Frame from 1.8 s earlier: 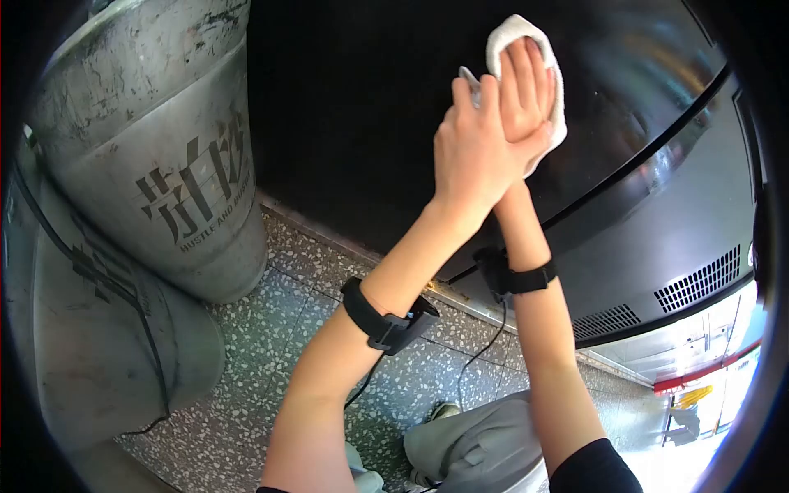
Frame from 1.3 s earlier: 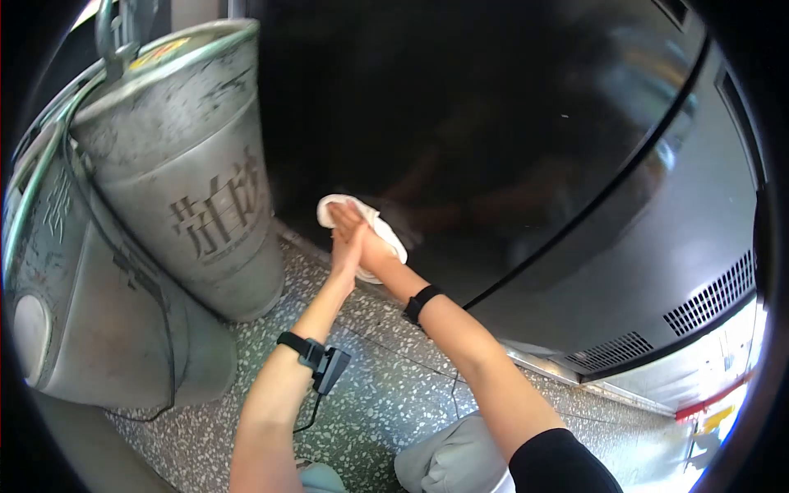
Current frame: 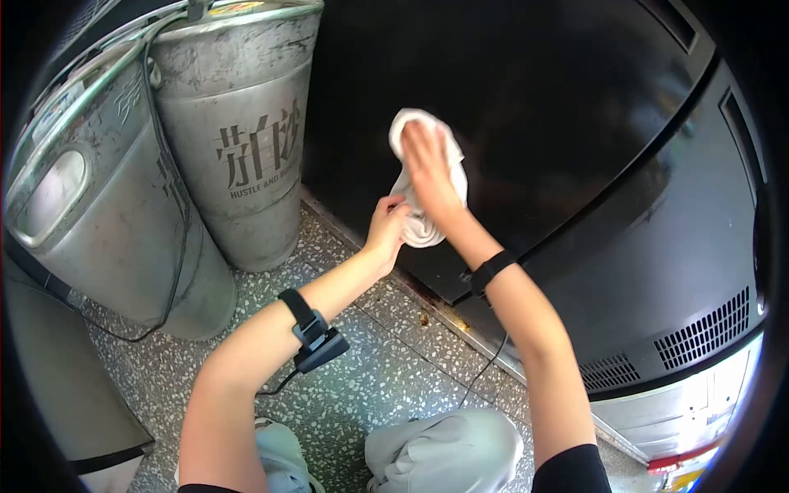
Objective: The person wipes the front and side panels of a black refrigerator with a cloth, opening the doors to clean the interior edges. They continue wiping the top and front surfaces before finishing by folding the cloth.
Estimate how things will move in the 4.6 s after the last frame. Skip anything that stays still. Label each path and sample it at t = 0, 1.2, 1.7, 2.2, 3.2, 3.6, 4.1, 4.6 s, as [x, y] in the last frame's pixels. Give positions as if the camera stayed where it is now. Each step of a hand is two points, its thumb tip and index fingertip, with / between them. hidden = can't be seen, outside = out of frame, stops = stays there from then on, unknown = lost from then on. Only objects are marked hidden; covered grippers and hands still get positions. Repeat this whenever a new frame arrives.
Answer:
white cloth: [428, 176] [412, 98] [353, 183] [373, 104] [348, 112] [334, 160] [340, 109] [330, 169]
left hand: [409, 203]/[405, 196] [401, 142]/[394, 117] [345, 200]/[354, 194] [354, 118]/[373, 116] [332, 132]/[350, 128] [326, 173]/[338, 167] [326, 135]/[342, 131] [322, 175]/[338, 177]
right hand: [415, 166]/[405, 134] [399, 82]/[393, 46] [334, 175]/[323, 154] [362, 88]/[358, 60] [334, 97]/[333, 72] [320, 154]/[316, 139] [319, 94]/[315, 71] [312, 163]/[308, 149]

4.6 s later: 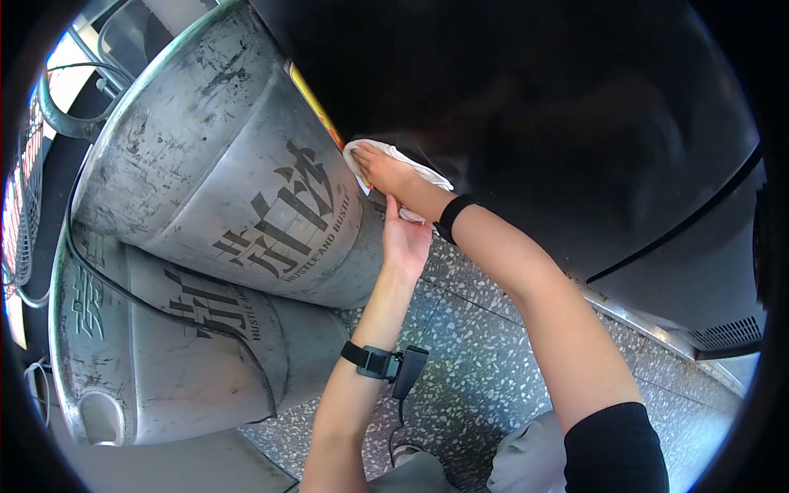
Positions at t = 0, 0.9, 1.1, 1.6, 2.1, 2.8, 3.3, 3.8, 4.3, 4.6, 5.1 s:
white cloth: [397, 176] [416, 188] [428, 203] [395, 134] [371, 130] [338, 77] [400, 189] [370, 173] [443, 202] [431, 177] [508, 204]
left hand: [388, 193]/[409, 187] [392, 195]/[417, 189] [392, 196]/[413, 190] [413, 130]/[368, 122] [378, 127]/[350, 115] [346, 77]/[317, 64] [400, 184]/[382, 181] [362, 167]/[349, 168] [430, 183]/[415, 183] [434, 162]/[411, 160] [524, 207]/[505, 195]
right hand: [373, 175]/[361, 161] [397, 181]/[385, 167] [408, 205]/[401, 195] [508, 238]/[495, 222] [513, 275]/[501, 274] [519, 301]/[507, 298] [542, 302]/[529, 302] [551, 311]/[539, 308] [555, 311]/[543, 310] [559, 314]/[546, 313] [555, 331]/[543, 328]

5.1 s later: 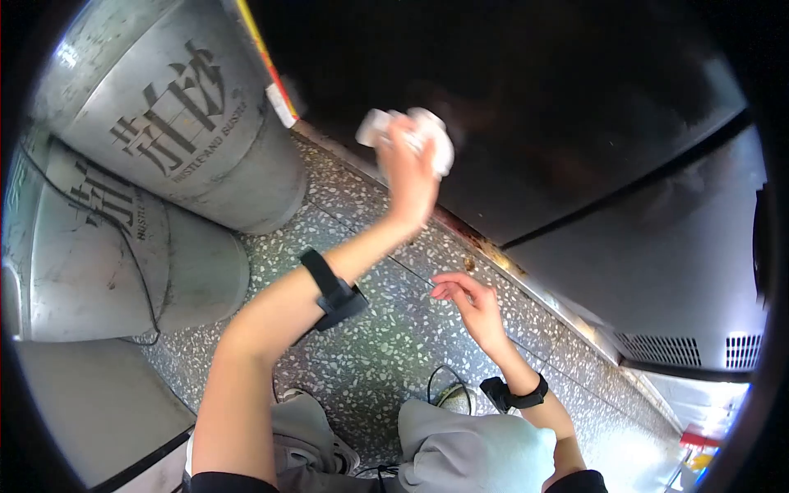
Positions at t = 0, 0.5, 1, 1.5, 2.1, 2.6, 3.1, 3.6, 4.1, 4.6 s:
white cloth: [413, 136] [415, 129] [474, 213] [447, 269] [455, 307] [586, 213] [488, 273] [503, 270] [475, 272] [426, 245]
left hand: [431, 142]/[412, 125] [427, 115]/[401, 108] [483, 196]/[471, 186] [423, 228]/[457, 238] [432, 271]/[446, 286] [538, 241]/[554, 258] [479, 278]/[493, 287] [493, 295]/[500, 308] [463, 297]/[470, 310] [415, 275]/[415, 260]
right hand: [450, 286]/[437, 280] [473, 284]/[460, 279] [498, 301]/[491, 285] [494, 290]/[491, 279] [514, 285]/[504, 283] [575, 175]/[616, 161] [487, 256]/[480, 235] [509, 233]/[511, 219] [494, 230]/[494, 228] [424, 207]/[417, 188]

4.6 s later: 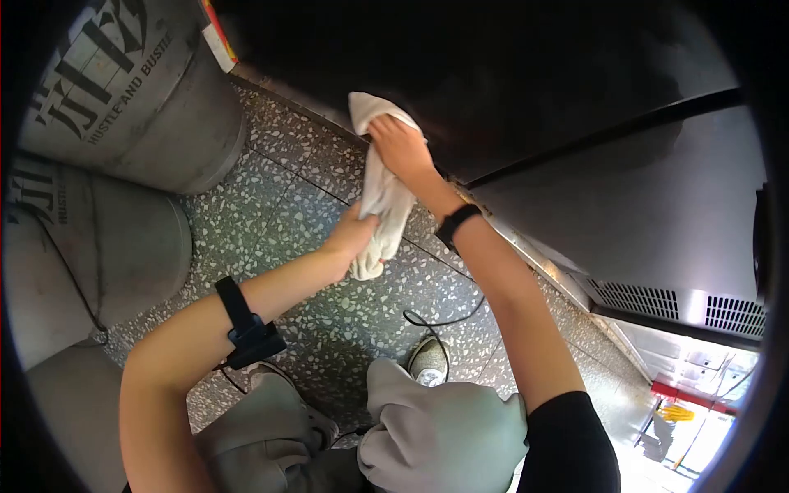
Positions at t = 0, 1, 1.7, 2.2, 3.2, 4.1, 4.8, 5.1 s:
white cloth: [385, 185] [410, 214] [457, 229] [359, 175] [305, 133] [304, 209] [361, 255] [348, 251]
left hand: [375, 220]/[372, 203] [398, 235]/[403, 232] [446, 249]/[452, 245] [342, 194]/[350, 189] [303, 163]/[311, 159] [277, 243]/[276, 213] [313, 204]/[314, 204] [297, 214]/[294, 209]
right hand: [381, 143]/[372, 122] [417, 172]/[405, 152] [469, 196]/[459, 178] [361, 139]/[348, 119] [299, 88]/[292, 73] [327, 207]/[320, 199] [419, 264]/[421, 260] [384, 257]/[385, 245]

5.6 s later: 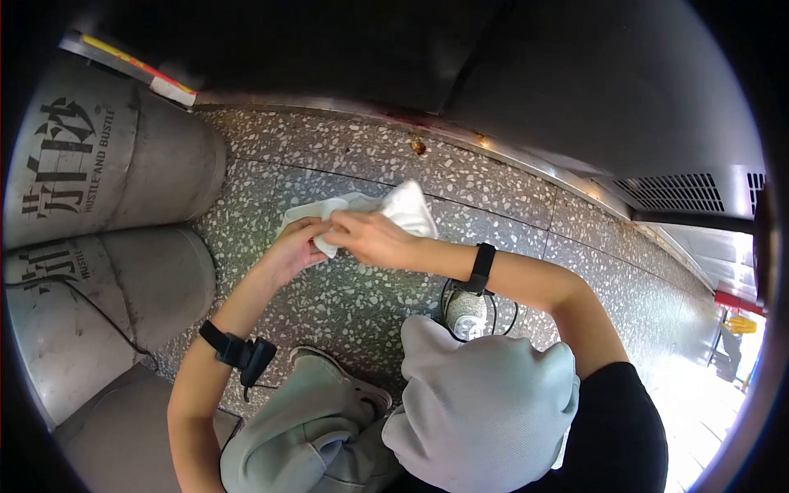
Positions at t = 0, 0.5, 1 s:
white cloth: [370, 214] [308, 205] [323, 214]
left hand: [324, 221]/[329, 222] [274, 179]/[284, 167] [286, 179]/[285, 187]
right hand: [350, 241]/[331, 233] [330, 158]/[307, 194] [310, 193]/[302, 193]

